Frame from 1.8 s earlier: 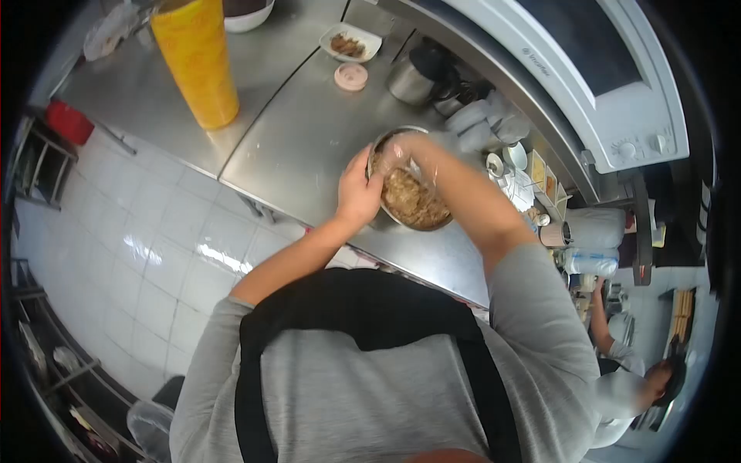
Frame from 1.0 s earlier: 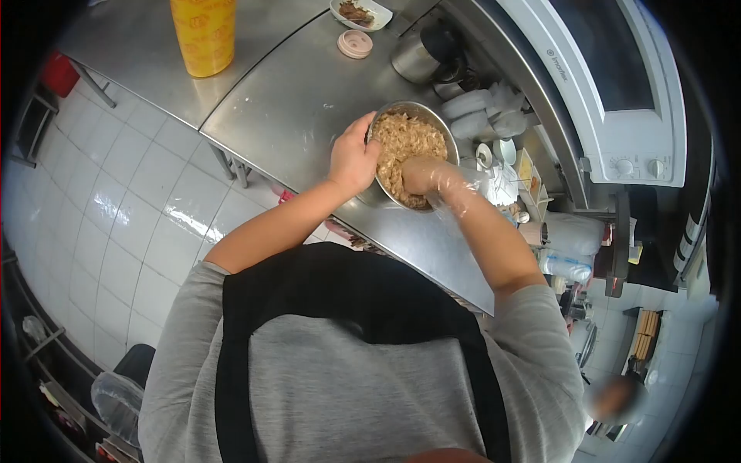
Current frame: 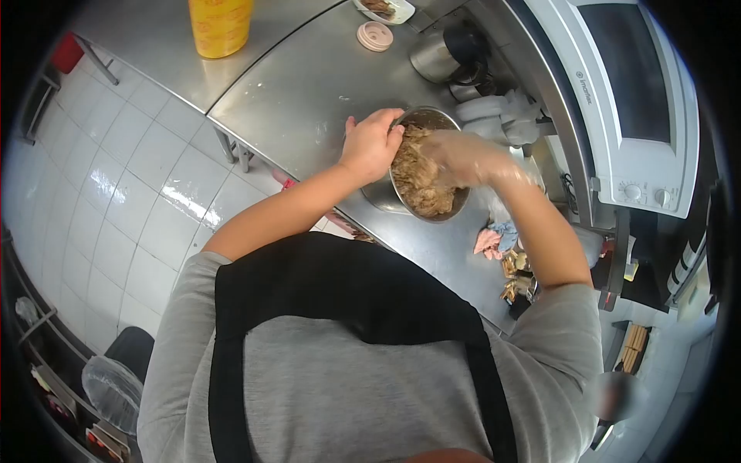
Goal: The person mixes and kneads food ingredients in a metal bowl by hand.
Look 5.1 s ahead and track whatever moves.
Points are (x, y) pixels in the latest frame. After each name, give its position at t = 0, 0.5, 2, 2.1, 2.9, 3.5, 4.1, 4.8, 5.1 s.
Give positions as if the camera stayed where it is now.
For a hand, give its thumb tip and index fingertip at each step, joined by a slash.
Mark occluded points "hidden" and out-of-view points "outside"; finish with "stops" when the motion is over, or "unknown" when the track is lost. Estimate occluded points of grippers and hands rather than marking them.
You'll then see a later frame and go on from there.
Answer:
round metal bowl: (424, 164) (429, 166) (432, 167) (433, 168) (435, 169) (437, 175) (437, 177) (448, 186) (444, 187)
brown minced meat mixture: (421, 174) (424, 164) (434, 172) (442, 176) (433, 177) (441, 176) (434, 194) (428, 182) (447, 194)
left hand: (399, 128)/(400, 116) (398, 135)/(401, 117) (399, 139)/(402, 120) (399, 145)/(402, 123) (399, 151)/(401, 124) (399, 157)/(400, 130) (407, 149)/(409, 127) (415, 201)/(430, 186) (398, 196)/(405, 188)
right hand: (445, 179)/(425, 161) (419, 187)/(412, 175) (440, 197)/(427, 180) (464, 194)/(445, 167) (450, 196)/(436, 184) (450, 216)/(441, 197) (411, 189)/(401, 173) (418, 195)/(412, 188) (467, 196)/(457, 167)

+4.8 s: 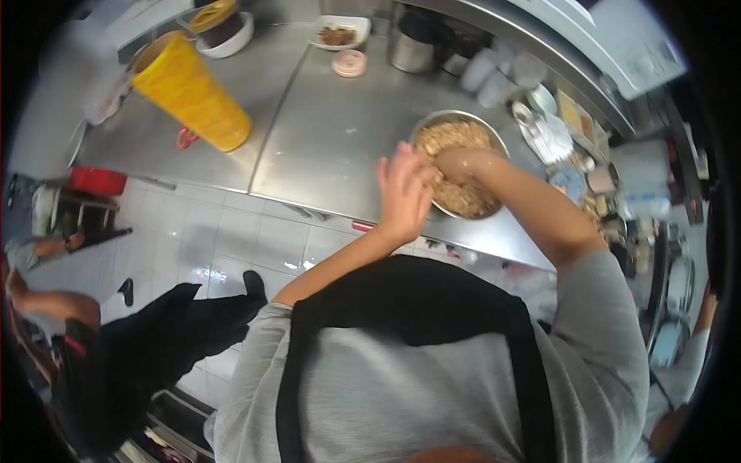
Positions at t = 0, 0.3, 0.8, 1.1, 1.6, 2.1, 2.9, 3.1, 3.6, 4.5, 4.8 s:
brown minced meat mixture: (457, 168) (455, 172) (472, 174) (453, 170) (450, 168) (456, 156) (474, 173) stops
left hand: (433, 192)/(438, 173) (418, 195)/(420, 185) (413, 209)/(423, 201) (414, 206)/(423, 201) (428, 217)/(425, 204) (445, 217)/(446, 208) (337, 150)/(311, 135) (337, 150)/(316, 138) (340, 151)/(324, 142) (368, 160)/(350, 139) (430, 156)/(413, 124)
right hand: (453, 184)/(448, 180) (471, 166)/(452, 143) (442, 170)/(443, 158) (464, 187)/(441, 176) (445, 184)/(440, 174) (449, 193)/(446, 175) (475, 192)/(474, 140) (480, 190)/(487, 143) (488, 174)/(485, 139) (489, 176)/(485, 146) (505, 148)/(496, 142)

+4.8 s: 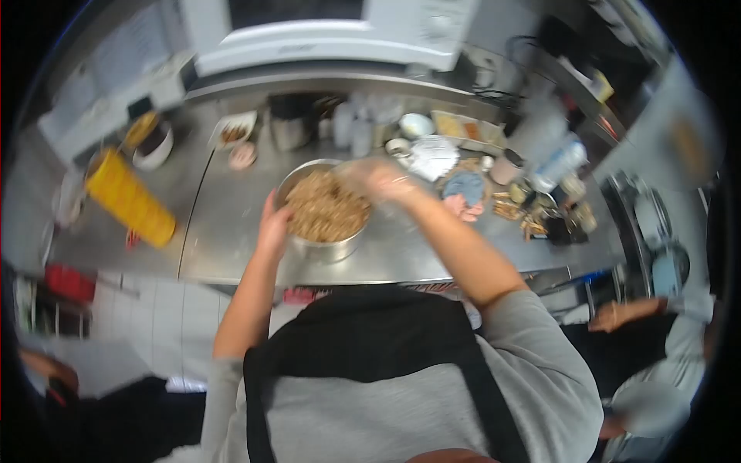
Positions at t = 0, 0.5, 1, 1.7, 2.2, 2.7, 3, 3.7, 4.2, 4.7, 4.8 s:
brown minced meat mixture: (326, 207) (329, 215) (313, 211) (313, 207) (334, 221) (323, 203) (301, 207) (333, 210) (336, 205) (297, 213) (330, 214)
right hand: (339, 177)/(341, 177) (297, 190)/(300, 195) (333, 228)/(319, 225) (304, 199)/(316, 189) (303, 225)/(306, 227) (326, 216)/(329, 211) (304, 207)/(305, 202) (314, 204)/(312, 204) (349, 236)/(353, 230) (302, 190)/(294, 192) (309, 189)/(305, 188)

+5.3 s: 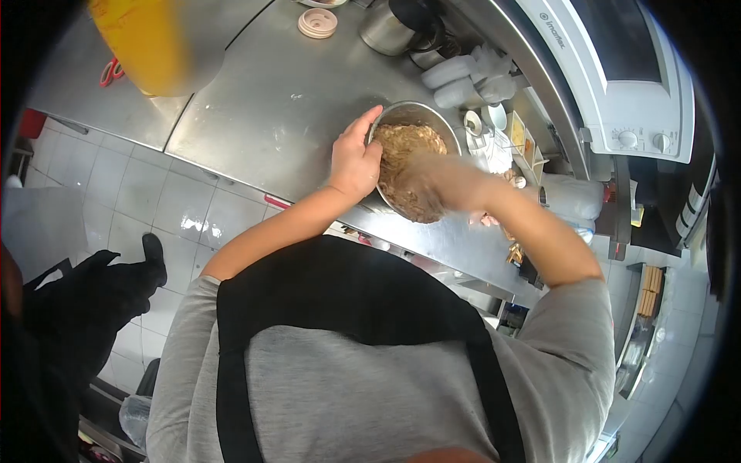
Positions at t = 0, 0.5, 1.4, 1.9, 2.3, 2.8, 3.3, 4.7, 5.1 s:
left hand: (373, 143)/(379, 111) (375, 155)/(388, 120) (460, 161)/(455, 155) (489, 244)/(492, 240) (502, 258)/(514, 253) (451, 205)/(457, 200) (447, 228)/(453, 207) (444, 247)/(446, 236) (397, 117)/(396, 108)
right hand: (430, 199)/(407, 185) (405, 180)/(389, 164) (449, 177)/(440, 169) (418, 174)/(417, 153) (456, 156)/(454, 129) (485, 174)/(455, 146) (459, 173)/(451, 156) (451, 165)/(449, 163) (439, 140)/(438, 145)

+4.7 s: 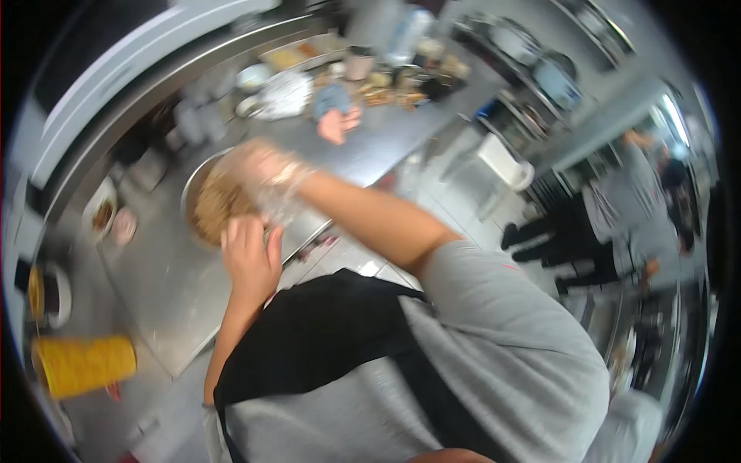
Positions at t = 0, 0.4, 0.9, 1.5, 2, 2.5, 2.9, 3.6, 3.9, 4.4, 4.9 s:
round metal bowl: (229, 199) (247, 195) (246, 190) (244, 189) (246, 187) (257, 191) (252, 191) (245, 192) (250, 199) (257, 195) (255, 188)
brown minced meat mixture: (223, 205) (228, 208) (209, 218) (228, 202) (231, 206) (241, 212) (236, 209) (244, 197) (248, 201) (253, 204) (232, 211)
left hand: (274, 229)/(265, 223) (187, 210)/(184, 204) (181, 215)/(180, 208) (183, 217)/(179, 210) (185, 214)/(181, 207) (184, 212)/(178, 200) (200, 230)/(183, 217) (210, 233)/(193, 218) (194, 208)/(180, 199) (194, 204)/(191, 195) (192, 206)/(188, 198)
right hand: (235, 175)/(238, 173) (215, 178)/(224, 175) (222, 197)/(202, 210) (262, 212)/(260, 215) (197, 199)/(207, 197) (239, 231)/(233, 226) (251, 210)/(241, 214) (248, 209)/(245, 204) (245, 185)/(237, 179) (218, 233)/(219, 230) (269, 202)/(246, 206)

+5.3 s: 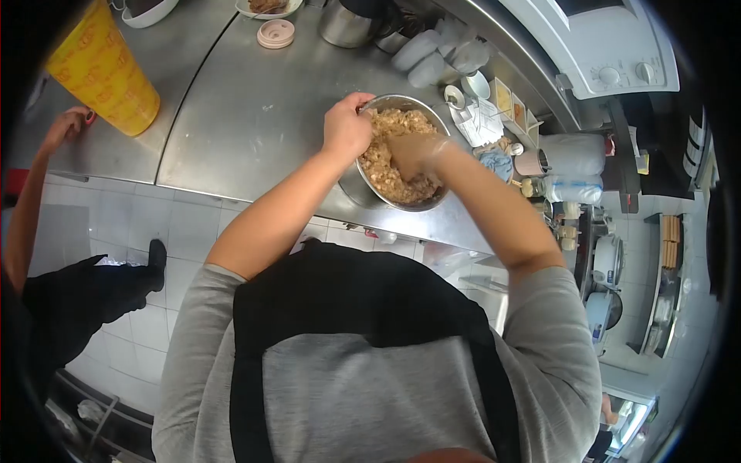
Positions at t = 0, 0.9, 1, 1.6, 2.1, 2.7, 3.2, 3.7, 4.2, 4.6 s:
round metal bowl: (401, 153) (401, 153) (403, 150) (411, 153) (408, 150) (411, 150) (416, 151) (401, 143) (404, 145) (406, 149)
left hand: (370, 108)/(371, 100) (370, 116)/(374, 104) (369, 117)/(373, 102) (368, 141)/(367, 110) (369, 127)/(372, 106) (368, 140)/(369, 109) (372, 135)/(380, 110) (395, 204)/(394, 198) (392, 200)/(393, 198) (383, 193)/(386, 173)
right hand: (407, 176)/(398, 163) (422, 179)/(402, 172) (429, 180)/(409, 177) (419, 178)/(403, 161) (374, 147)/(365, 142) (414, 183)/(402, 170) (444, 159)/(428, 147) (373, 163)/(371, 148) (412, 173)/(393, 160) (412, 179)/(397, 161)

